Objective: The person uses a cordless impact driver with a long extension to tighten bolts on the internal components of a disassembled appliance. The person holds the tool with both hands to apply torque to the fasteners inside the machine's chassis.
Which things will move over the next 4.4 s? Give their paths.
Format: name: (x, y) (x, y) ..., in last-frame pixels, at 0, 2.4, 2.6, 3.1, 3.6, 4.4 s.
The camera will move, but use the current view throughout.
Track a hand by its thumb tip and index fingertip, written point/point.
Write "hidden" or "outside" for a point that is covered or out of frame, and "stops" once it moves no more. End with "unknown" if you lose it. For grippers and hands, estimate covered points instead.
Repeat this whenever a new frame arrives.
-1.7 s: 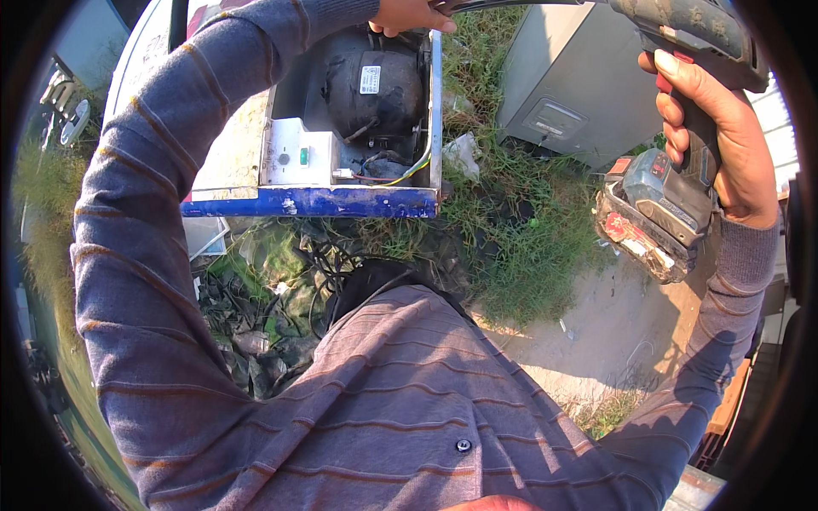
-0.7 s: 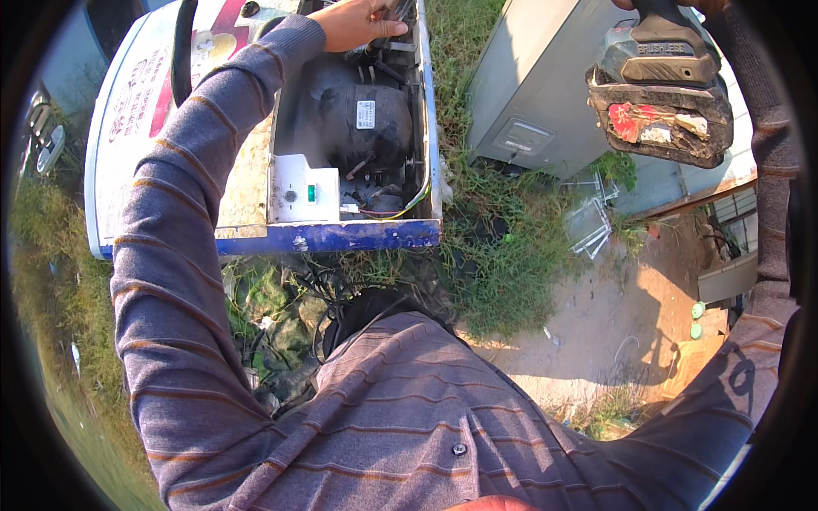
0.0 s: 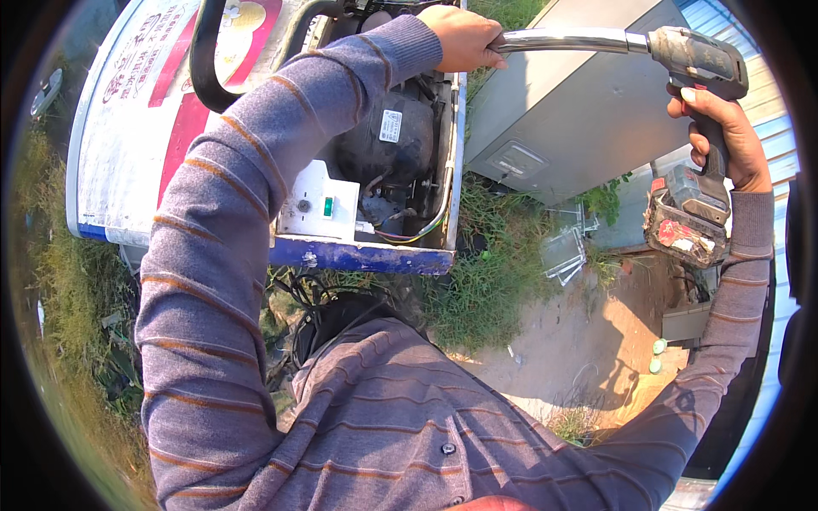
cordless impact driver with long chrome extension: (690, 61) (677, 71) (687, 93) (685, 93) (687, 85) (671, 18)
left hand: (504, 65)/(484, 44) (478, 81)/(477, 79) (470, 83)/(468, 83) (431, 83)/(415, 76) (428, 87)/(422, 78) (430, 61)/(422, 51)
right hand: (692, 92)/(679, 94) (688, 112)/(677, 95) (690, 130)/(682, 125) (681, 139)/(677, 140) (689, 129)/(681, 115) (676, 57)/(673, 79)

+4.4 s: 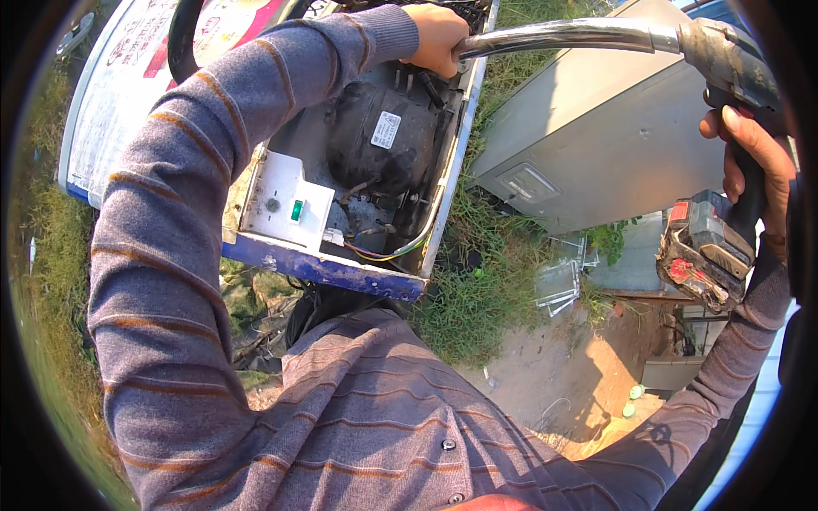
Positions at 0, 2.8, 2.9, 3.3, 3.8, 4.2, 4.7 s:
cordless impact driver with long chrome extension: (722, 64) outside outside outside outside outside outside
left hand: (445, 66)/(439, 55) (426, 51)/(414, 42) (426, 52)/(417, 43) (417, 52)/(419, 44) (394, 55)/(403, 50) (393, 57)/(399, 52) (405, 53)/(403, 56)

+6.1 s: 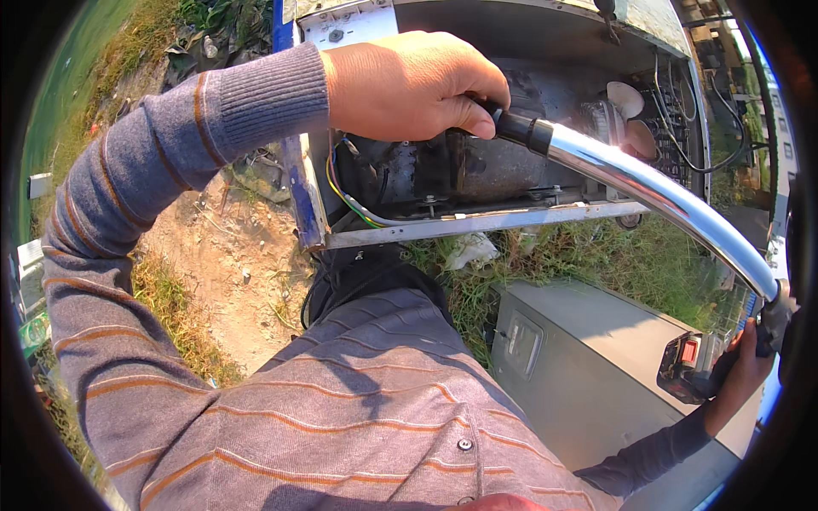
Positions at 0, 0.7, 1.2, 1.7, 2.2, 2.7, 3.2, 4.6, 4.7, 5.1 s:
cordless impact driver with long chrome extension: (773, 319) (785, 298) (783, 297) hidden (771, 330) hidden (780, 330) hidden hidden hidden
left hand: (483, 128)/(490, 106) (427, 130)/(450, 108) (429, 131)/(452, 110) (426, 136)/(450, 113) (431, 138)/(466, 117) (440, 154)/(458, 121) (437, 155)/(454, 122) (434, 156)/(456, 123) stops
right hand: (751, 324)/(754, 323) (757, 339)/(760, 340) (757, 346)/(759, 357) (743, 393)/(754, 371) (738, 424)/(738, 411) (749, 414)/(749, 404) (751, 410)/(750, 401) unknown

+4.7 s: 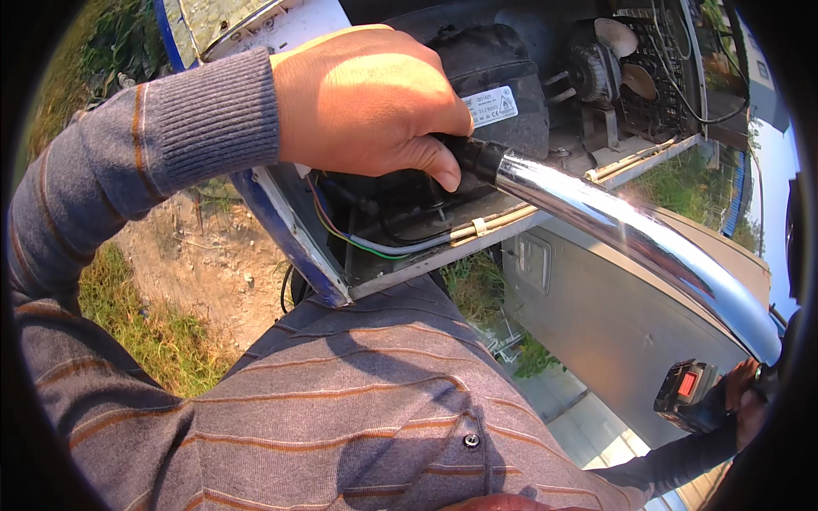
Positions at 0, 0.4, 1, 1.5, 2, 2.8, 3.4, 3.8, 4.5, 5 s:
cordless impact driver with long chrome extension: hidden hidden (682, 501) (676, 473) outside outside outside outside (146, 500) (130, 498)
left hand: (432, 181)/(446, 124) (427, 183)/(450, 129) (415, 166)/(450, 118) (410, 101)/(422, 99) (362, 175)/(367, 135) (359, 151)/(388, 135) (306, 339)/(294, 381) (330, 338)/(265, 334) (315, 336)/(257, 322) (317, 330)/(262, 313)
right hand: (746, 385)/(748, 371) (731, 412)/(736, 399) (676, 481)/(687, 468) (651, 478)/(662, 460) outside outside (245, 495)/(282, 503) (159, 459)/(195, 461) (117, 429)/(131, 427) (99, 439)/(106, 425)

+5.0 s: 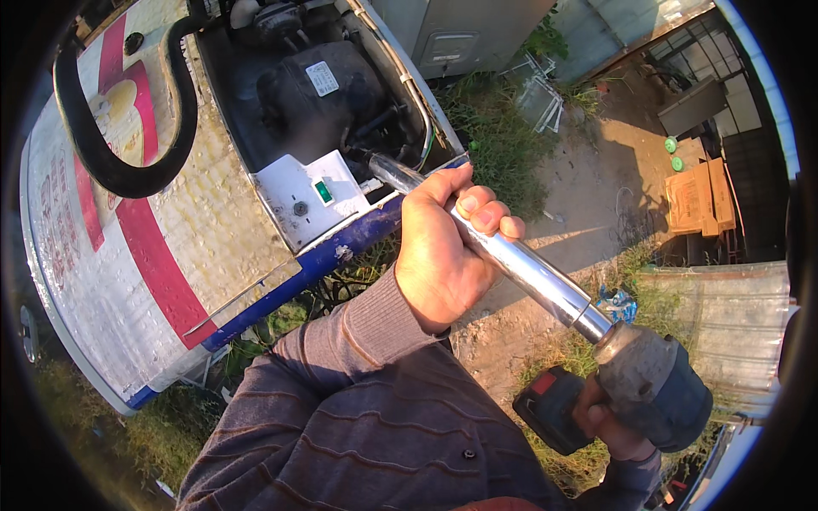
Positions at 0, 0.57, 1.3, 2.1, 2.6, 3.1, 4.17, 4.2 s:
cordless impact driver with long chrome extension: (644, 376) (651, 365) (652, 371) (656, 355) (658, 355) (670, 347) stops
left hand: (466, 167)/(455, 199) (468, 164)/(455, 201) (469, 164)/(459, 199) (474, 165)/(460, 197) (473, 163)/(460, 198) (476, 159)/(464, 193) stops
right hand: (593, 412)/(587, 414) (596, 407)/(596, 406) (595, 400)/(613, 377) unknown

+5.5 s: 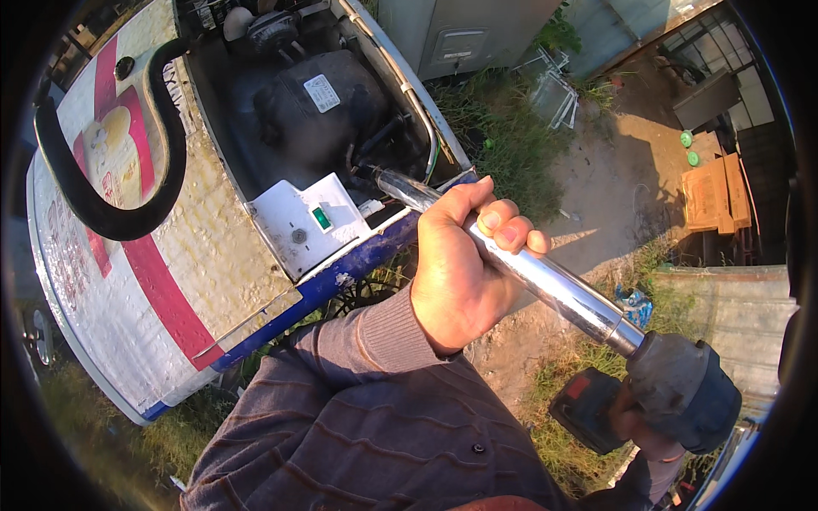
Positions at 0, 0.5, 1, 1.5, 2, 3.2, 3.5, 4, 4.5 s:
cordless impact driver with long chrome extension: (675, 383) (679, 379) (670, 367) (665, 370) (668, 377) (679, 385) (676, 390) (678, 382) (676, 380)
right hand: (617, 406)/(633, 370) (625, 392)/(651, 353) (618, 395)/(645, 352) (618, 406)/(647, 355) (620, 408)/(636, 346) (653, 378)/(663, 367) (650, 382)/(661, 370) (649, 384)/(662, 368) (643, 387)/(663, 366)

